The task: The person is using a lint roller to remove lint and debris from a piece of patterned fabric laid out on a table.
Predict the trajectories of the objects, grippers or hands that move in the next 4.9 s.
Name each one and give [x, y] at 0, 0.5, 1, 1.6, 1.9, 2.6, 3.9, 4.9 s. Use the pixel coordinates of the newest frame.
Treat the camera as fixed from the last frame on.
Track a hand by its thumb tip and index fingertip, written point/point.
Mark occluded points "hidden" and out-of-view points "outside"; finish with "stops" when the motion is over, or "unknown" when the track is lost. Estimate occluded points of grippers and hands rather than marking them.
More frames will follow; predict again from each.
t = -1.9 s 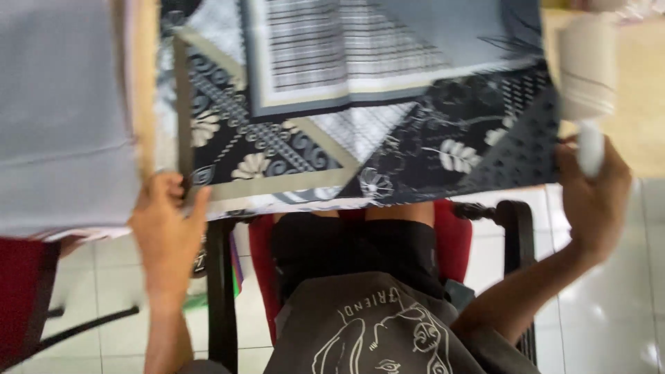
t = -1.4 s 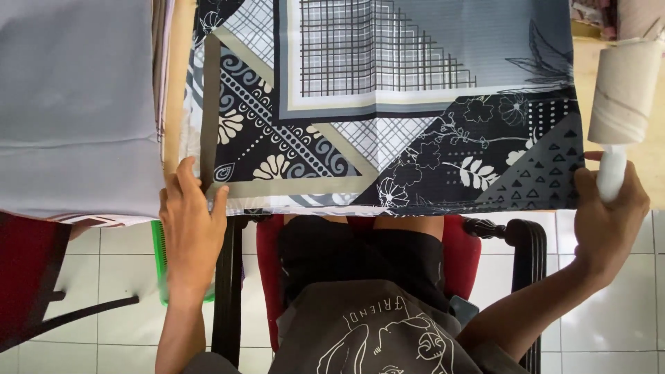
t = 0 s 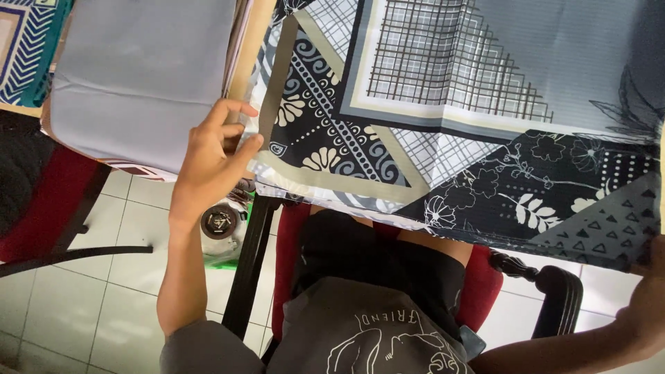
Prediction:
white lint roller: outside outside outside outside outside outside outside [530, 43]
black and blue-grey patterned fabric: [452, 93] [452, 98] [451, 101] [452, 109] [453, 112] [436, 99] [443, 87] [459, 43]
left hand: [260, 136]/[255, 121] [278, 168]/[263, 134] [275, 169]/[270, 133] [251, 140]/[239, 101] [239, 124]/[226, 84] [232, 154]/[230, 123] [249, 160]/[230, 119] [371, 49]/[382, 7]
right hand: [656, 240]/[660, 239] [653, 243]/[660, 228] [652, 247]/[660, 229] outside outside [636, 228]/[636, 228] [643, 238]/[648, 235] [527, 106]/[523, 97]

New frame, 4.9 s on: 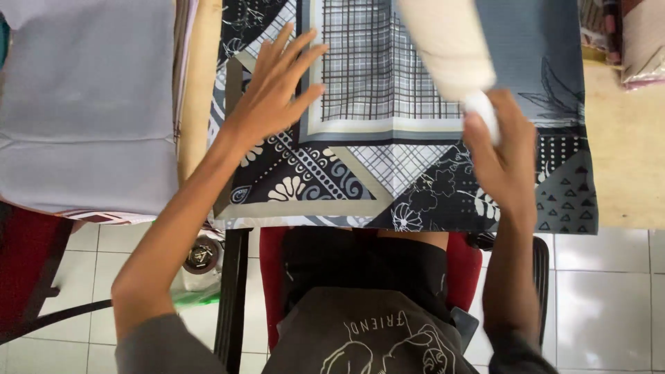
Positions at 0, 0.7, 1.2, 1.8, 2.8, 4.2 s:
white lint roller: [457, 64] [371, 205] [393, 185] [417, 181] [562, 75] [461, 106]
left hand: [322, 85]/[326, 47] [310, 50]/[312, 8] [372, 63]/[379, 15] [380, 163]/[418, 104] [403, 104]/[405, 40] [294, 164]/[282, 115]
right hand: [468, 117]/[463, 109] [428, 198]/[406, 187] [438, 193]/[429, 173] [445, 230]/[444, 209] [537, 133]/[558, 117] [478, 144]/[494, 116]

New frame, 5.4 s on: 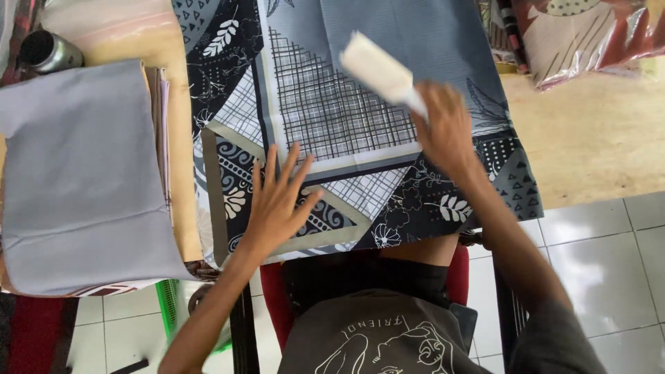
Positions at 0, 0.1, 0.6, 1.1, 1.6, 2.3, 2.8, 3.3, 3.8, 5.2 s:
white lint roller: [387, 76] [384, 56] [385, 54] [385, 54] [385, 54] [385, 54] [385, 54] [385, 54] [385, 52] [525, 102]
left hand: [325, 191]/[314, 154] [327, 176]/[314, 138] [336, 165]/[320, 124] [315, 185]/[292, 146] [289, 202]/[263, 159] [314, 152]/[293, 112] [269, 149]/[237, 121] [314, 193]/[288, 148] [337, 148]/[323, 102] [338, 118]/[330, 80]
right hand: [413, 108]/[412, 92] [413, 90]/[411, 72] [358, 179]/[361, 139] [420, 178]/[442, 133] [473, 175]/[495, 134] [392, 145]/[399, 103] [441, 133]/[468, 93] [436, 172]/[451, 128] [404, 96]/[425, 54] [518, 141]/[532, 137]

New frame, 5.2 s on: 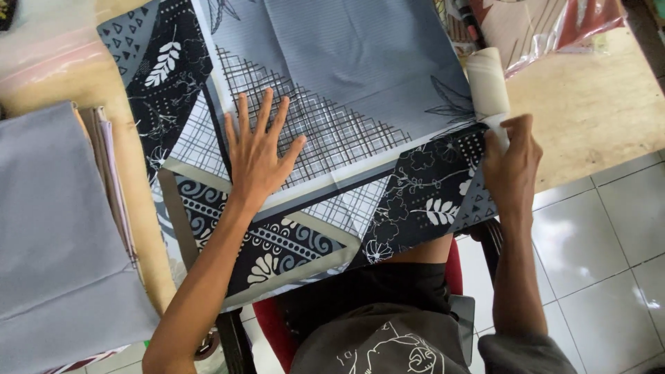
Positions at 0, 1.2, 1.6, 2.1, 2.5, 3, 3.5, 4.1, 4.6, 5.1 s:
white lint roller: [489, 99] [369, 199] [525, 159] [466, 193] [398, 241] [548, 201] [476, 211] [395, 162] [523, 105] [300, 155]
left hand: [304, 137]/[288, 98] [315, 157]/[305, 112] [315, 157]/[305, 112] [321, 165]/[306, 111] [322, 165]/[307, 111] [321, 165]/[307, 112] [320, 166]/[306, 112] [322, 167]/[307, 116] [307, 149]/[296, 108] [268, 100]/[266, 66]
right hand: [487, 135]/[500, 129] [390, 237]/[390, 232] [518, 193]/[527, 197] [468, 233]/[476, 229] [422, 285]/[421, 270] [538, 238]/[549, 237] [475, 255]/[481, 252] [412, 194]/[413, 189] [509, 143]/[532, 139] [331, 159]/[324, 146]

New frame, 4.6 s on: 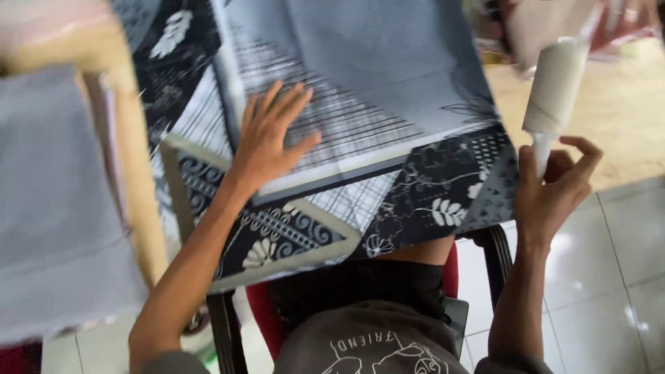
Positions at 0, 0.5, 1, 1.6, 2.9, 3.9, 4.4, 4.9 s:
white lint roller: [551, 108] [310, 140] [300, 221] [209, 215] [405, 247] [321, 131] [405, 102] [484, 107]
left hand: [318, 135]/[310, 90] [281, 80]/[282, 43] [219, 46]/[214, 38] [164, 89]/[175, 78] [249, 247]/[233, 219] [235, 124]/[214, 92] [249, 131]/[217, 88] [249, 134]/[215, 87]
right hand: [529, 147]/[554, 145] [341, 148]/[335, 133] [334, 218]/[326, 202] [249, 202]/[238, 204] [386, 280]/[377, 287] [343, 175]/[331, 175] [412, 155]/[397, 155] [473, 143]/[460, 139]

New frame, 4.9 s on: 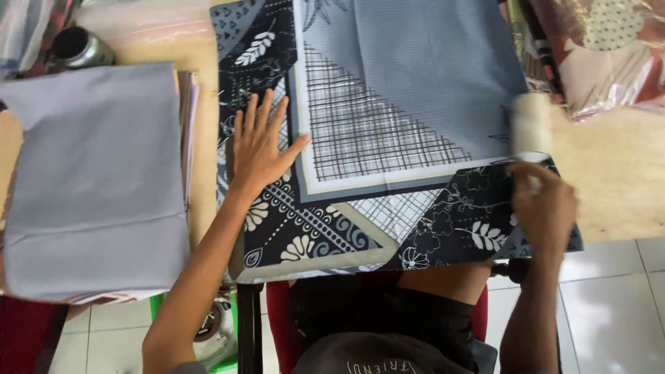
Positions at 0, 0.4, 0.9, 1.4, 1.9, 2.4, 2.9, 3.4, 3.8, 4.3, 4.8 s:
white lint roller: [532, 139] [394, 153] [508, 133] [515, 134] [425, 138] [461, 115] [328, 227] [315, 171] [304, 178] [517, 128] [432, 132]
left hand: [307, 138]/[285, 95] [311, 139]/[293, 101] [309, 140]/[292, 102] [310, 139]/[292, 97] [309, 139]/[291, 96] [305, 135]/[295, 100] [302, 128]/[304, 96] [243, 128]/[252, 114] [283, 175]/[262, 141] [296, 184]/[274, 145] [298, 185]/[276, 144]
right hand: [519, 174]/[505, 168] [407, 192]/[398, 190] [494, 174]/[481, 175] [503, 167]/[493, 163] [435, 172]/[419, 170] [463, 160]/[480, 149] [367, 229]/[353, 217] [348, 221]/[333, 211] [328, 216]/[318, 218] [508, 160]/[491, 157] [438, 166]/[427, 164]

